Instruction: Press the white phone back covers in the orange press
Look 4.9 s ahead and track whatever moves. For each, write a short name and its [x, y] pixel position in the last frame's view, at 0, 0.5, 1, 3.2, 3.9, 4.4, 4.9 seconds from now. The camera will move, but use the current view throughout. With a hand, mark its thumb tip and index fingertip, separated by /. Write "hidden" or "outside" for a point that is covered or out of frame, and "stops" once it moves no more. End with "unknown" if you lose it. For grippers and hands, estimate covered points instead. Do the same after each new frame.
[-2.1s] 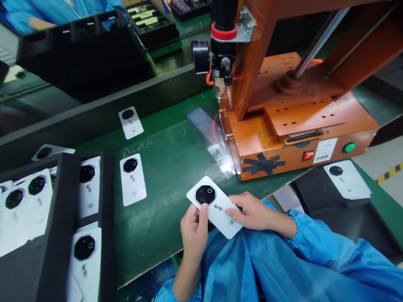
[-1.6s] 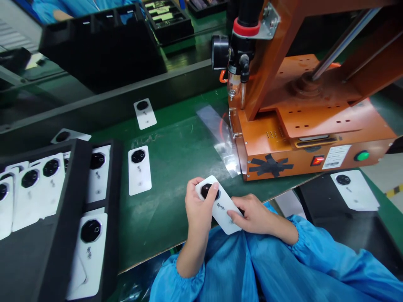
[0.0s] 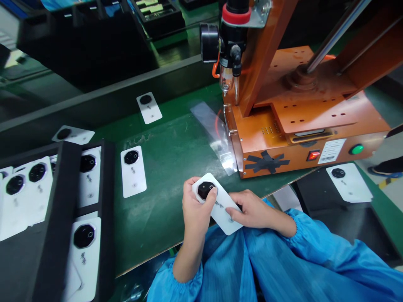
white phone back cover: [217, 203] [220, 205] [219, 199] [346, 182] stops
white phone back cover: [149, 107] [149, 107] [158, 97] [177, 179] [158, 182] [166, 168] [166, 168]
white phone back cover: [73, 135] [73, 135] [73, 135] [73, 135] [73, 135] [112, 105] [131, 110]
left hand: [214, 188]/[201, 182] [189, 162]/[185, 155] [168, 96]/[161, 97] [173, 195]/[165, 186] [155, 194]/[140, 191] [137, 125]/[129, 127] [132, 114]/[124, 114]
right hand: [229, 211]/[231, 213] [229, 210]/[233, 213] [231, 209]/[236, 212] [318, 184]/[314, 181] [242, 205]/[235, 200] [248, 204]/[234, 202] [243, 203]/[231, 200]

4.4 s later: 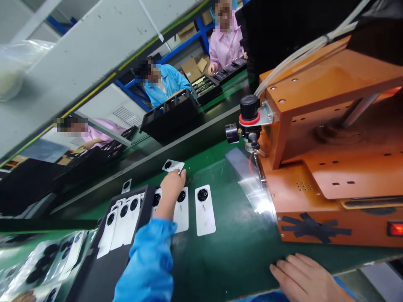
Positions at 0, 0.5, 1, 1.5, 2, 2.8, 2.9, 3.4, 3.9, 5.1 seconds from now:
white phone back cover: [205, 210] [205, 210] [205, 210] [205, 210] [205, 210] [205, 210] [205, 210] [205, 210] [203, 208] [222, 257]
white phone back cover: [173, 166] [183, 160] [203, 174] [213, 183] stops
clear plastic film sheet: [258, 197] [258, 197] [258, 197] [252, 198] [244, 221] [228, 233] [228, 233] [234, 230] [233, 217] [233, 217]
left hand: [185, 174]/[181, 174] [183, 162]/[179, 162] [195, 174]/[191, 168] [254, 199]/[248, 184] [250, 239]/[245, 217] [218, 268]/[221, 256] [226, 268]/[226, 252] [235, 260]/[238, 252] [212, 241]/[210, 222] [237, 298]/[222, 267]
right hand: [292, 282]/[273, 271] [285, 278]/[269, 267] [278, 274]/[270, 265] [279, 277]/[273, 270] [287, 282]/[277, 277] [250, 267]/[243, 263] [248, 264]/[242, 260] [242, 265]/[237, 259] [249, 279]/[249, 284] [209, 234]/[208, 240]

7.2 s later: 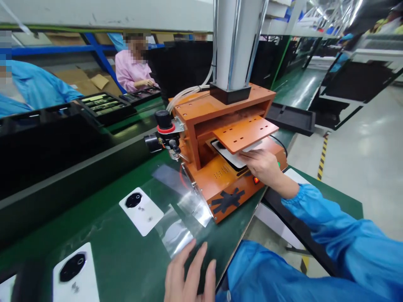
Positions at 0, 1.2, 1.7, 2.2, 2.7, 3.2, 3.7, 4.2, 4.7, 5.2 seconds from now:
white phone back cover: hidden [261, 151] [308, 200] [318, 197] [303, 181] [272, 193] stops
clear plastic film sheet: [176, 235] [176, 235] [176, 235] [176, 235] [176, 235] [182, 242] [174, 231] [172, 232] [175, 236] [171, 233]
left hand: [206, 262]/[206, 247] [216, 217]/[203, 202] [227, 201]/[195, 188] [225, 213]/[190, 195] unknown
right hand: [247, 161]/[237, 159] [261, 156]/[252, 138] [299, 190]/[281, 166] [309, 192]/[294, 178] [303, 185]/[305, 186] [263, 227]/[266, 226] [173, 249]/[172, 248] [174, 247]/[177, 248] [187, 247]/[184, 244] [179, 245]/[173, 242]

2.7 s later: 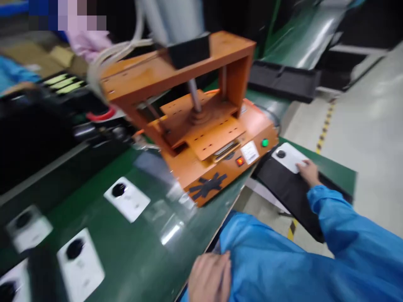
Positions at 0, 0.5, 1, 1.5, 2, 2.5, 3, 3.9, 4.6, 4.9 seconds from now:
white phone back cover: [290, 158] [282, 158] stops
white phone back cover: [29, 228] [29, 228] [29, 228] [29, 228] [29, 228] [29, 228] [29, 228] [57, 197] [50, 200] [64, 243]
clear plastic film sheet: [171, 228] [166, 227] [155, 218] [152, 221] [153, 225] [147, 224] [140, 226] [126, 242] stops
right hand: [293, 161]/[296, 161] [247, 205]/[250, 204] [152, 236]/[153, 234] [152, 235]/[157, 234] [165, 234]/[163, 231] [156, 233]/[151, 230] [161, 243]/[164, 241] [189, 243]/[183, 249] [194, 260]/[189, 271] [159, 246]/[168, 250]

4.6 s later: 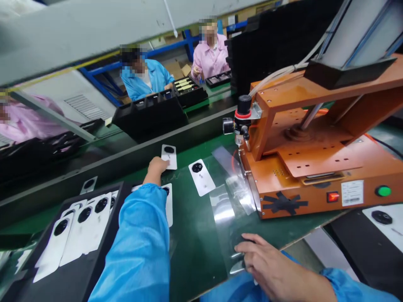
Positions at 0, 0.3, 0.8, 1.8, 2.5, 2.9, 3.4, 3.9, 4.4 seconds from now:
white phone back cover: [169, 157] [178, 187] [208, 238] [208, 237] [209, 237] [204, 235] [298, 245] outside [402, 210]
left hand: [172, 159]/[166, 158] [172, 196]/[166, 180] [209, 275]/[195, 247] [215, 270]/[210, 249] [215, 270]/[210, 250] [209, 271]/[209, 253] [250, 205]/[247, 200] [304, 183]/[293, 179] [310, 167]/[292, 170]
right hand: [253, 269]/[247, 275] [237, 232]/[240, 241] [218, 206]/[219, 210] [201, 212]/[202, 217] [201, 210]/[201, 209] [219, 261]/[210, 255] [354, 280]/[329, 259] outside outside

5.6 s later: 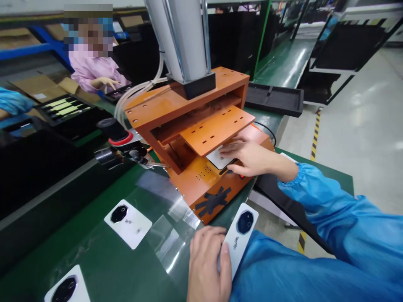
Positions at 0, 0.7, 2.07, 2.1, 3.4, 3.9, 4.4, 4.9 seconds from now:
white phone back cover: [238, 239] [240, 219] [267, 179] stops
white phone back cover: hidden hidden outside outside outside outside [27, 245] [160, 282]
clear plastic film sheet: [169, 246] [169, 246] [167, 246] [167, 245] [162, 251] stops
left hand: [223, 245]/[229, 247] [226, 234]/[228, 231] [162, 255]/[158, 244] [163, 251]/[157, 241] [137, 249]/[131, 235] [30, 239]/[15, 248] [5, 272]/outside outside
right hand: [227, 167]/[218, 160] [275, 178]/[269, 167] unknown

